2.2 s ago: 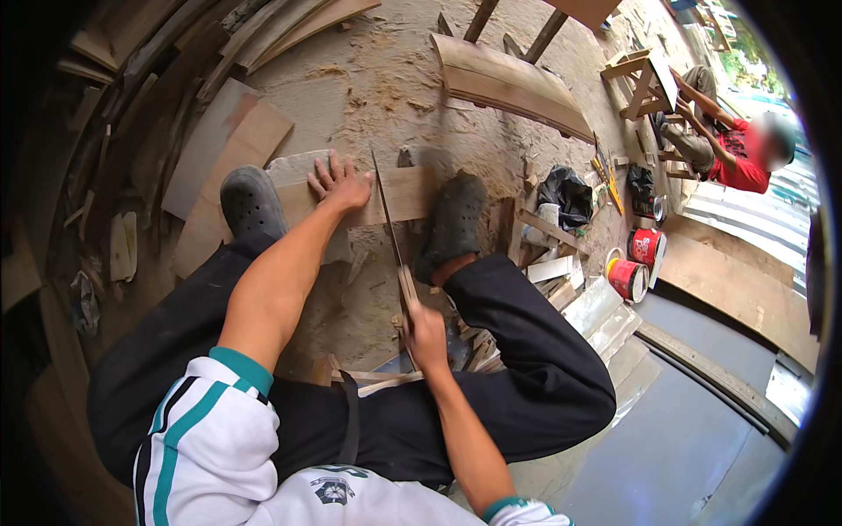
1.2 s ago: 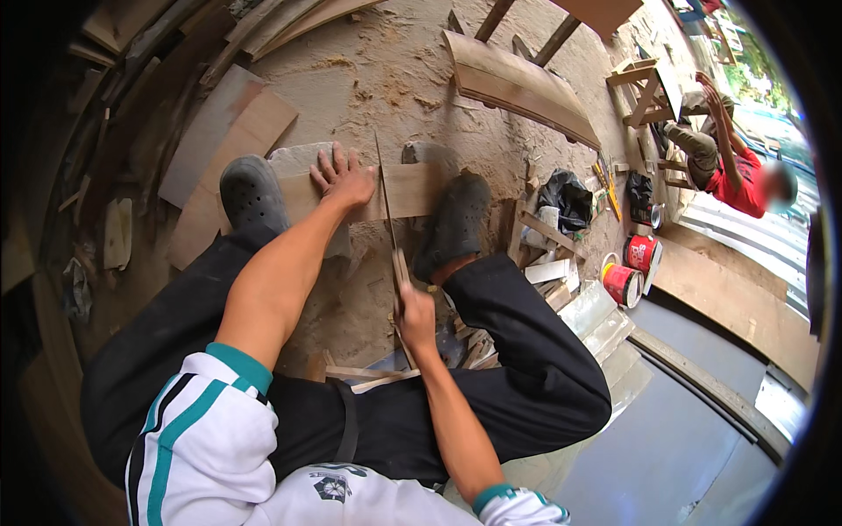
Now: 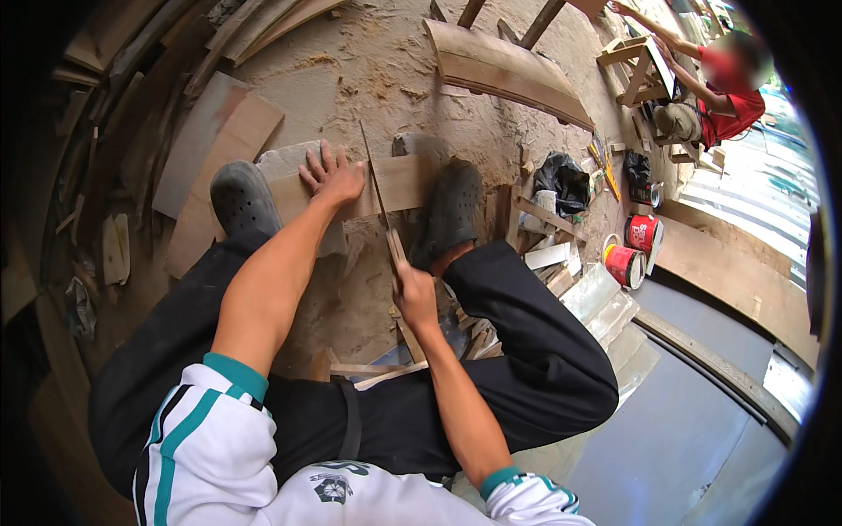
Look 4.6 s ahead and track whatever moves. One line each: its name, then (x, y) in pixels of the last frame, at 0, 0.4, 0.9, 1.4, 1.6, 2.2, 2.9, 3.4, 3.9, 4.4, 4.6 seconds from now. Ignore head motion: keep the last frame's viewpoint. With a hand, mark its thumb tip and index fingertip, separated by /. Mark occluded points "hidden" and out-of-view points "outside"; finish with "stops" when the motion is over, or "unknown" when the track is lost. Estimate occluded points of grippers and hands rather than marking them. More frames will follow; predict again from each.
hand saw with wooden handle: (388, 226) (391, 219) (389, 226) (392, 259) (392, 233) (380, 233) (364, 244) (365, 247) (360, 248) (364, 244) (368, 244)
right hand: (398, 282)/(402, 291) (399, 263)/(398, 278) (406, 262)/(401, 295) (406, 316)/(407, 332) (408, 277)/(408, 299) (394, 269)/(390, 290) (380, 269)/(378, 288) (377, 270)/(374, 287) (371, 269)/(371, 289) (376, 269)/(372, 282) (377, 272)/(375, 283)

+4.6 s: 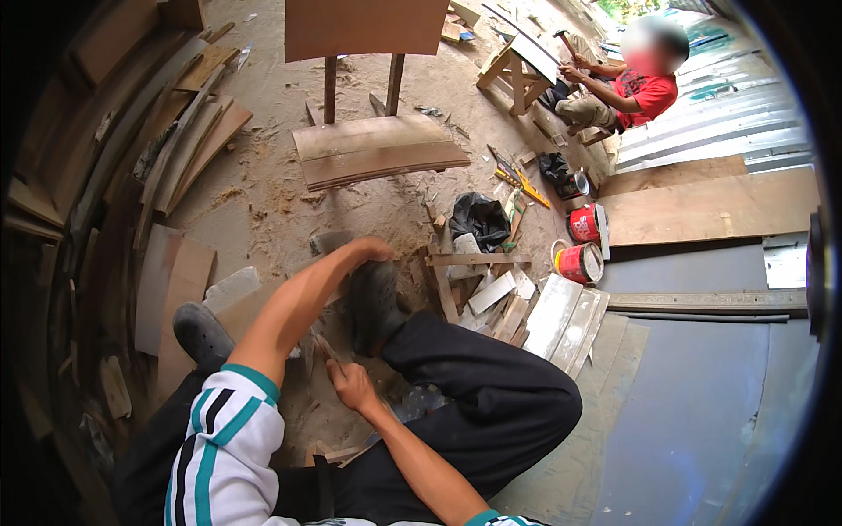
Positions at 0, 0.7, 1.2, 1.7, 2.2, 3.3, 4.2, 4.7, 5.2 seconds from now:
hand saw with wooden handle: (320, 342) (329, 355) (300, 325) (300, 325) (300, 325) (300, 325) (300, 325) (303, 322) (299, 316)
small pale wood offcut: hidden hidden (421, 274) (356, 244) (373, 254) (366, 300) hidden hidden hidden
left hand: (394, 258)/(384, 262) (381, 251)/(374, 257) (424, 276)/(396, 280) (366, 231)/(371, 250) (375, 228)/(393, 237) (379, 279)/(376, 280) (258, 284)/(249, 277) (286, 325)/(269, 288) unknown
right hand: (326, 365)/(332, 374) (335, 392)/(348, 375) (432, 276)/(424, 279) (403, 281)/(396, 277) (413, 274)/(410, 256) (524, 332)/(524, 337) (341, 373)/(346, 358) (330, 383)/(329, 372) (324, 375)/(325, 369)

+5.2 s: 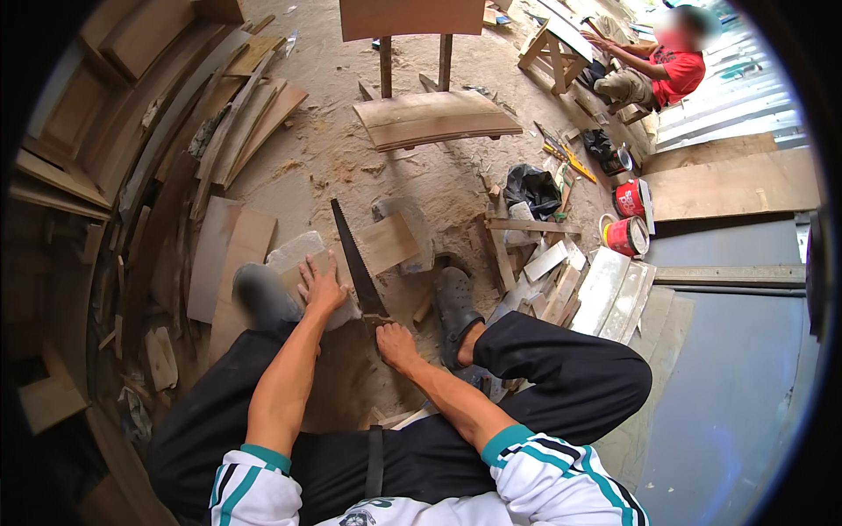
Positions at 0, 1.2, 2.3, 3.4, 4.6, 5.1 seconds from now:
hand saw with wooden handle: (362, 279) (369, 281) (426, 238) (391, 280) (383, 298) (383, 291)
right hand: (383, 341)/(383, 335) (393, 311)/(399, 299) (449, 276)/(449, 287) (408, 312)/(420, 318) (418, 340)/(422, 357) (406, 327)/(411, 338)

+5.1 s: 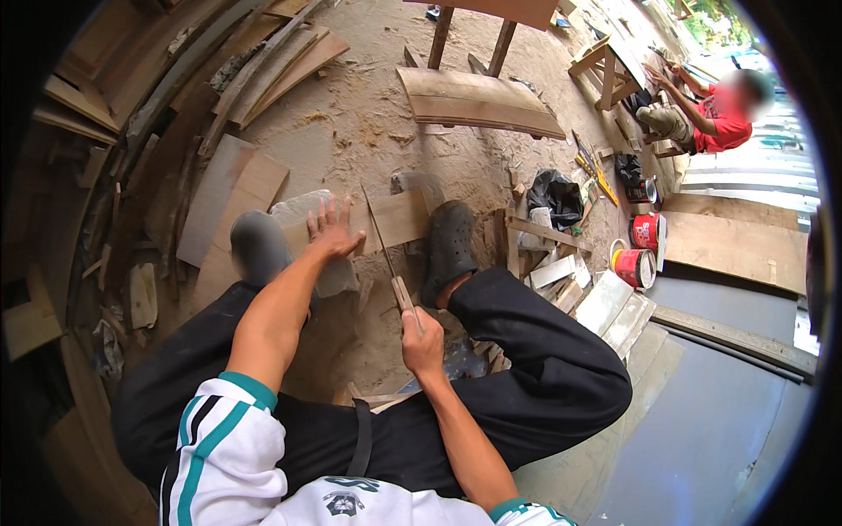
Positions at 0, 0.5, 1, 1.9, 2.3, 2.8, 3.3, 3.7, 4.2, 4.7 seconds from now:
hand saw with wooden handle: (392, 272) (390, 278) (400, 304) (391, 257) (402, 294) (388, 253) (393, 274) (395, 278) (403, 305) (398, 292)
right hand: (406, 312)/(408, 324) (410, 325)/(410, 339) (413, 345)/(415, 360) (409, 317)/(407, 331) (416, 334)/(417, 348) (407, 296)/(409, 312) (414, 322)/(416, 338) (416, 322)/(418, 339) (418, 341)/(419, 358) (418, 334)/(419, 351)

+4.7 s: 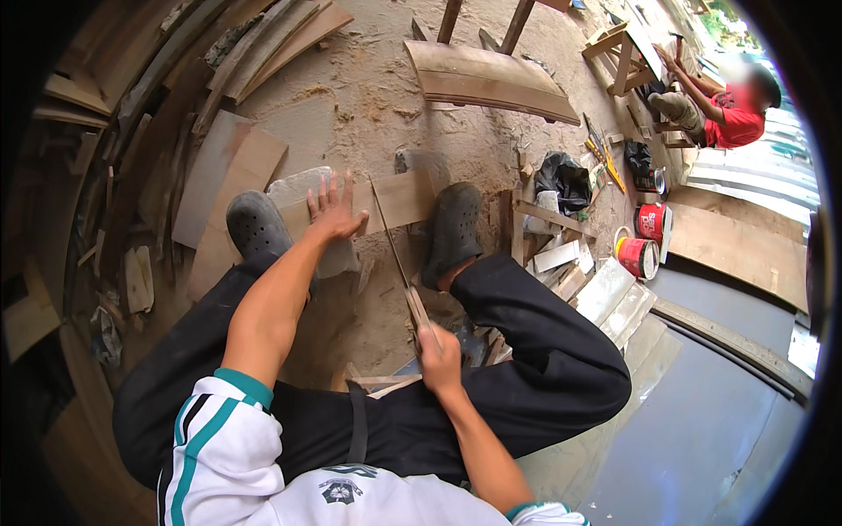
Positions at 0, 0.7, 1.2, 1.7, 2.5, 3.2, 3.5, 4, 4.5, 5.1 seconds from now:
hand saw with wooden handle: (403, 276) (406, 280) (409, 287) (405, 266) (401, 255) (407, 293) (399, 270) (405, 287) (395, 243) (398, 274)
right hand: (422, 320)/(423, 337) (424, 318)/(417, 337) (431, 313)/(417, 343) (422, 294)/(417, 327) (419, 294)/(414, 324) (421, 324)/(419, 353) (418, 301)/(413, 333) (420, 316)/(417, 345) (410, 279)/(407, 310) (412, 307)/(412, 332)

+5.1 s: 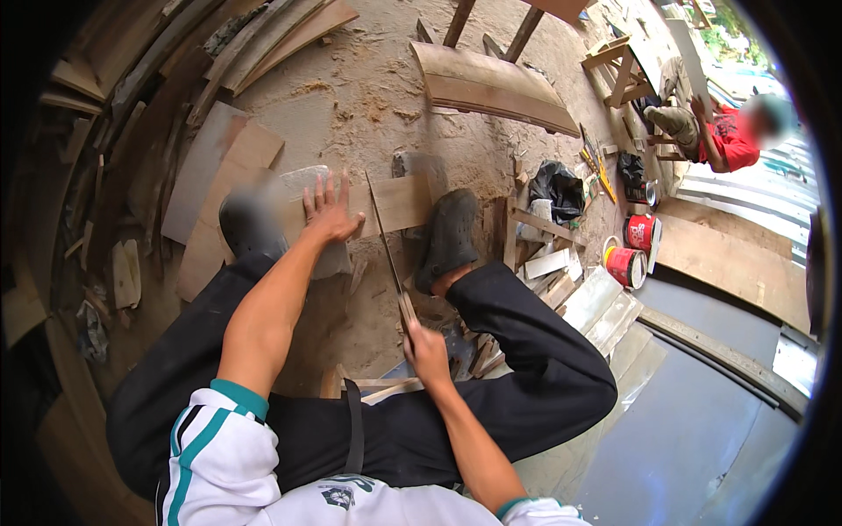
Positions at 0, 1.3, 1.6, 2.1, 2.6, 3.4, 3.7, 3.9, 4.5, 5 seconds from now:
hand saw with wooden handle: (396, 279) (407, 295) (399, 266) (407, 290) (401, 270) (392, 282) (396, 295) (387, 250) (393, 284) (398, 286)
right hand: (410, 313)/(407, 337) (421, 324)/(416, 352) (414, 304)/(410, 334) (422, 317)/(418, 343) (414, 299)/(411, 326) (406, 308)/(400, 333) (405, 322)/(400, 343) (401, 290)/(397, 314) (406, 316)/(403, 344) (412, 321)/(411, 348)

